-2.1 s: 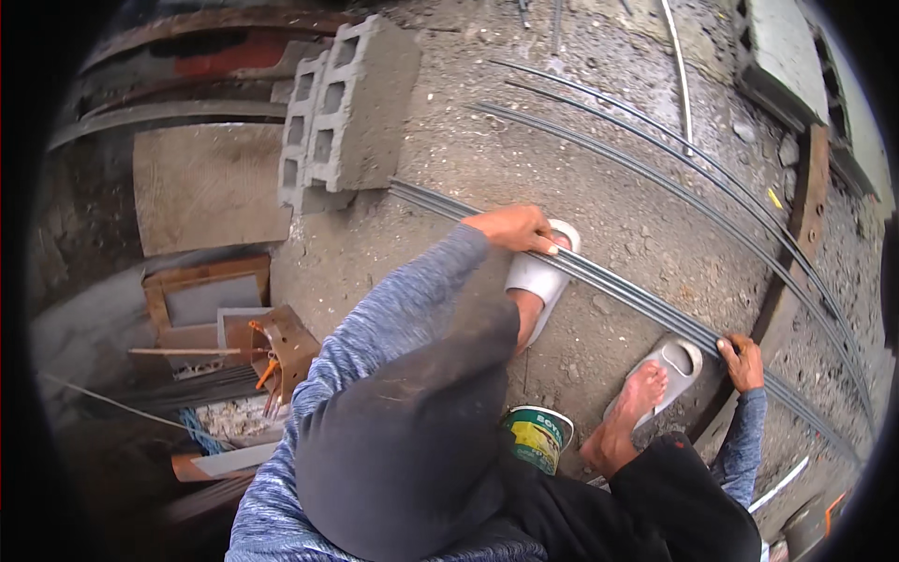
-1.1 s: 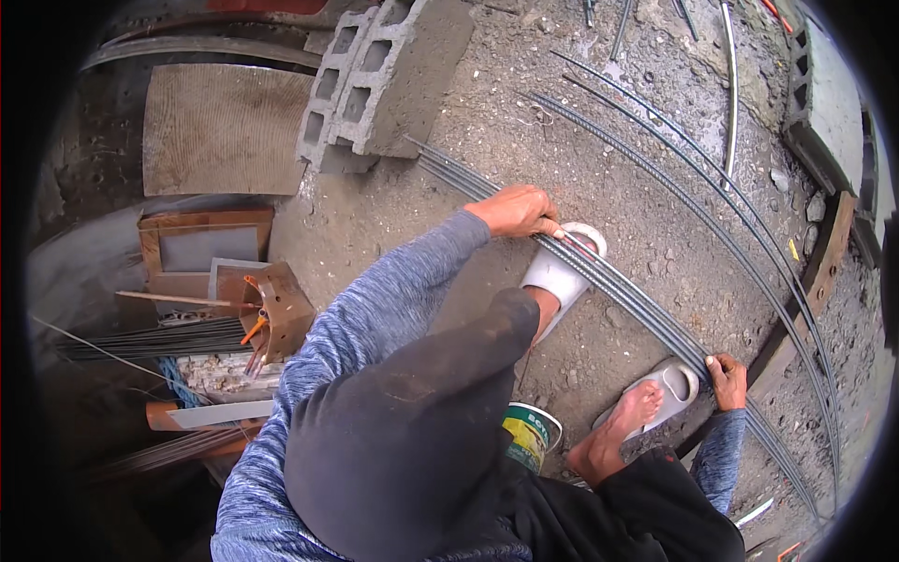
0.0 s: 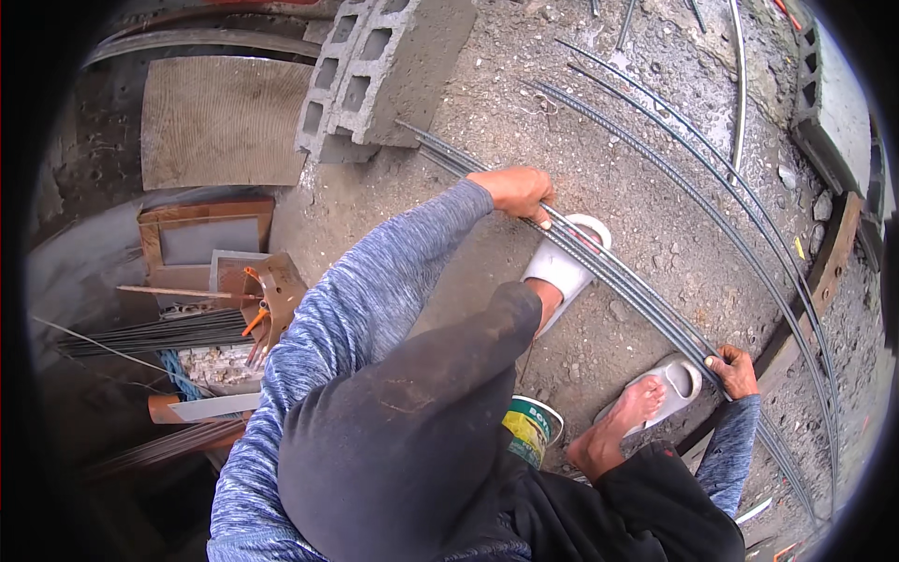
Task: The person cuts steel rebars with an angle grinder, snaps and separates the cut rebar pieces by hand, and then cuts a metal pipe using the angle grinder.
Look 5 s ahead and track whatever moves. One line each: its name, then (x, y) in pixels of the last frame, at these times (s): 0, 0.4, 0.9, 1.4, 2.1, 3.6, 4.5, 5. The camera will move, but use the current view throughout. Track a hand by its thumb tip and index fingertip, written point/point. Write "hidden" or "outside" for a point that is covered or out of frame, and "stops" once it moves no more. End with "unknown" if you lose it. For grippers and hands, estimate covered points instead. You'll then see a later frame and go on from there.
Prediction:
bundle of long steel rebars: (657, 312) (651, 306) (653, 308) (658, 310) (654, 306) (652, 307) (671, 325) (704, 364)
left hand: (541, 226)/(539, 210) (519, 211)/(515, 194) (533, 233)/(535, 211) (532, 235)/(535, 218) (510, 220)/(510, 204) (535, 237)/(540, 217) (538, 240)/(534, 221) (537, 241)/(531, 220)
right hand: (706, 361)/(715, 366) (693, 347)/(704, 352) (690, 359)/(704, 357) (694, 367)/(704, 363) (682, 354)/(694, 353) (675, 353)/(682, 346) (682, 364)/(691, 351) (725, 400)/(715, 396)

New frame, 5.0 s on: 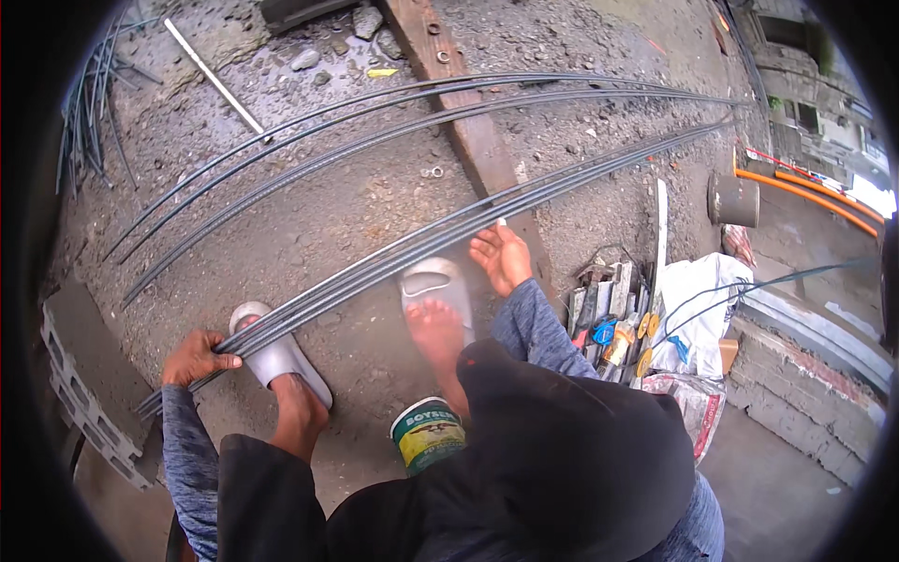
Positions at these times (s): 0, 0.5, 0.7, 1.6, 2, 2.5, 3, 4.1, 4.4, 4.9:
single long steel rebar: hidden (456, 239) (450, 241) (385, 292) (375, 295) (365, 283) (363, 285) hidden hidden hidden
left hand: (239, 367)/(227, 358) (229, 357)/(235, 373) (216, 363)/(229, 366) (212, 386)/(224, 382) (196, 393)/(207, 391) (192, 379)/(206, 377) (190, 382)/(203, 381) (116, 445)/(131, 386) (215, 548)/(211, 491) (176, 532)/(174, 498)
right hand: (497, 221)/(487, 230) (490, 221)/(485, 229) (488, 222)/(483, 230) (510, 220)/(502, 225) (491, 223)/(486, 229) (489, 218)/(483, 223) (482, 220)/(477, 225) (651, 284)/(579, 248) (626, 360)/(573, 333) (624, 357)/(589, 370)

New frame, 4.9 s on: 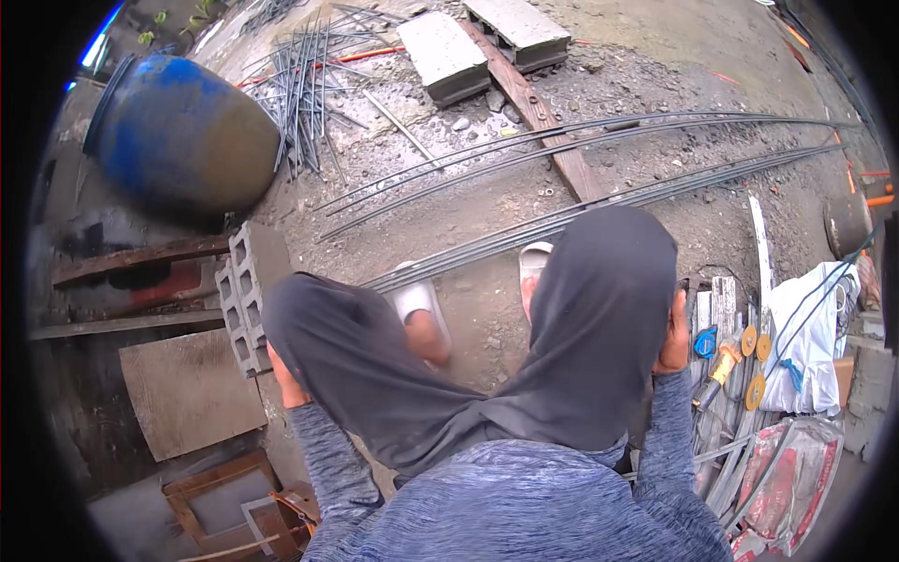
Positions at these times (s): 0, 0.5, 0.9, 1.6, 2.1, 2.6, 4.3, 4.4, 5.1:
silver metal pipe: (403, 131) (403, 131) (403, 131) (412, 118) (399, 110) (507, 99) (528, 193) (526, 196) (560, 232)
left hand: (277, 325)/(296, 314) (349, 241)/(343, 248) (420, 143)/(404, 145) (428, 125)/(426, 132) (390, 130)/(401, 146) (477, 258)/(471, 246) (410, 280)/(408, 266) (412, 282)/(409, 267) (500, 286)/(497, 270)
right hand: (678, 293)/(645, 305) (545, 280)/(537, 294) (556, 314)/(558, 319) (549, 321)/(553, 325) (564, 233)/(556, 243) (523, 59)/(511, 71) (646, 377)/(656, 375) (662, 373)/(672, 374) (721, 366)/(718, 373)

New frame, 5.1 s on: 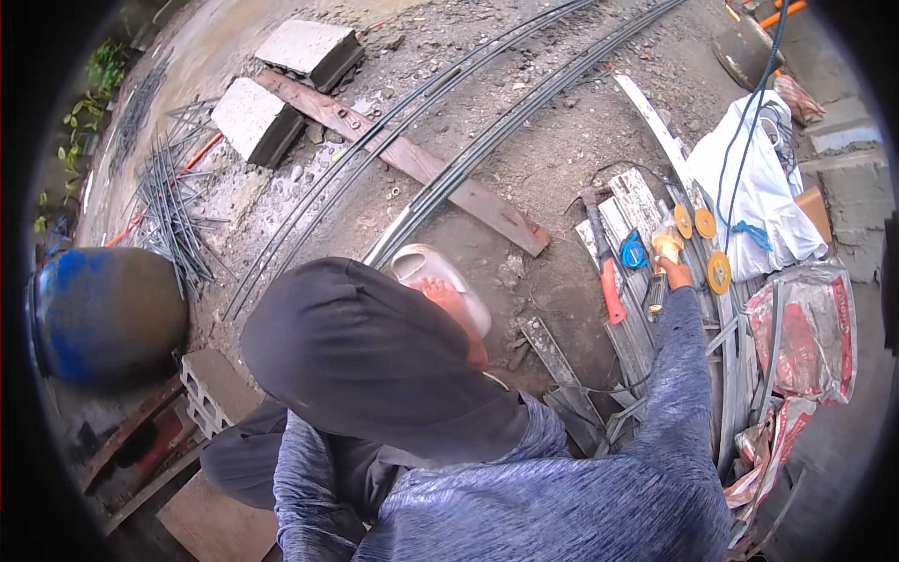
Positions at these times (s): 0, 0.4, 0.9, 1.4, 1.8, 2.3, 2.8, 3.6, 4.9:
silver metal pipe: (389, 239) (404, 252) (439, 268) (421, 267) (421, 267) (421, 267) (421, 267) (421, 267) (425, 290)
yellow angle grinder: (666, 254) (636, 256) (571, 236) (566, 205) (583, 179) (608, 218) (606, 231) (591, 230) (534, 213)
left hand: (374, 314)/(366, 300) (405, 297)/(396, 281) (429, 295)/(419, 278) (243, 222)/(243, 206) (538, 386)/(539, 332) (559, 363)/(553, 326) (557, 369)/(549, 332) (550, 387)/(552, 354) (424, 286)/(419, 279)
right hand: (656, 260)/(657, 266) (625, 270)/(620, 246) (569, 235)/(559, 235) (571, 184)/(551, 183) (595, 158)/(563, 157) (620, 204)/(586, 193) (631, 226)/(583, 204) (617, 229)/(572, 213) (533, 238)/(543, 214)

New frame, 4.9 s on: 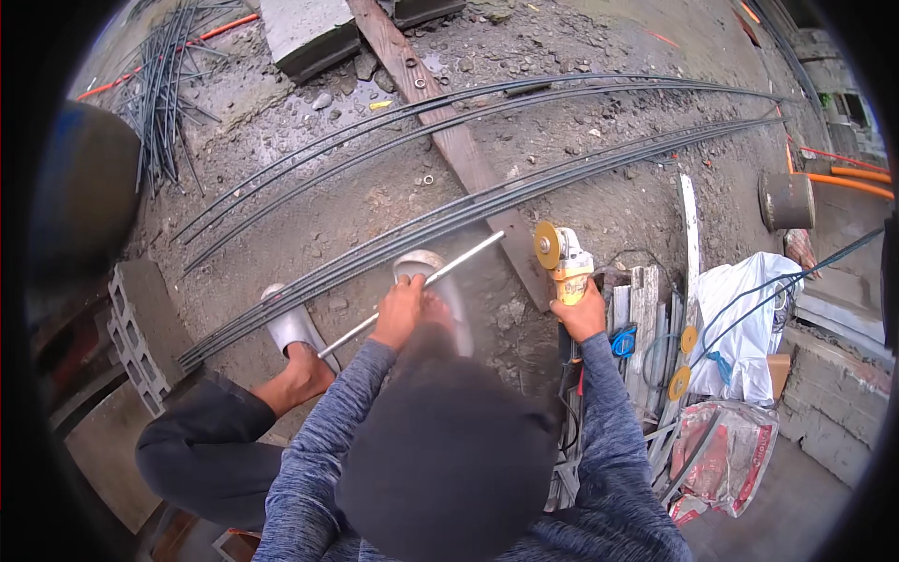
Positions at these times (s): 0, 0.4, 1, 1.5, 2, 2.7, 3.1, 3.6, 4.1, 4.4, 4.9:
yellow angle grinder: (569, 278) (559, 273) (556, 262) stops
left hand: (425, 297)/(421, 286) (428, 282)/(418, 274) (433, 272)/(422, 279) stops
right hand: (555, 301)/(573, 280) (550, 293)/(567, 272) (546, 284)/(561, 262) (549, 283)/(561, 258) stops

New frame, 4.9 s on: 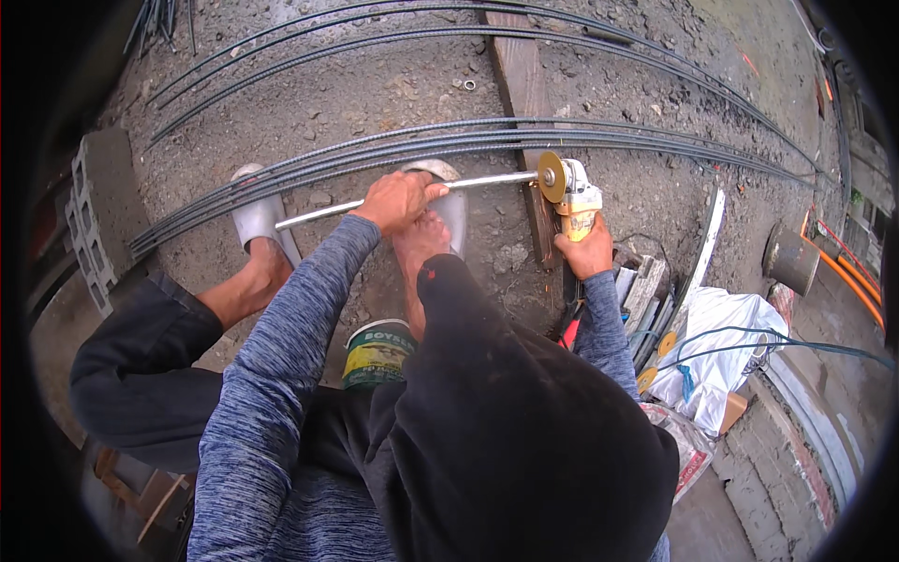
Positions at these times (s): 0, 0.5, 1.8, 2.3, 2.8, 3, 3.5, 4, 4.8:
silver metal pipe: (406, 194) (407, 191) (427, 210) (413, 197) (411, 193) (411, 192) (410, 191) (409, 191) (412, 202)
yellow angle grinder: (577, 219) (578, 222) (602, 244) (583, 225) stops
left hand: (446, 188)/(425, 190) (447, 184)/(426, 194) (452, 218)/(429, 212) (451, 196)/(434, 190) (455, 190)/(432, 190) (455, 189)/(432, 187) unknown
right hand: (561, 234)/(579, 214) (560, 236)/(577, 216) (576, 258)/(595, 240) (563, 241)/(581, 224) stops

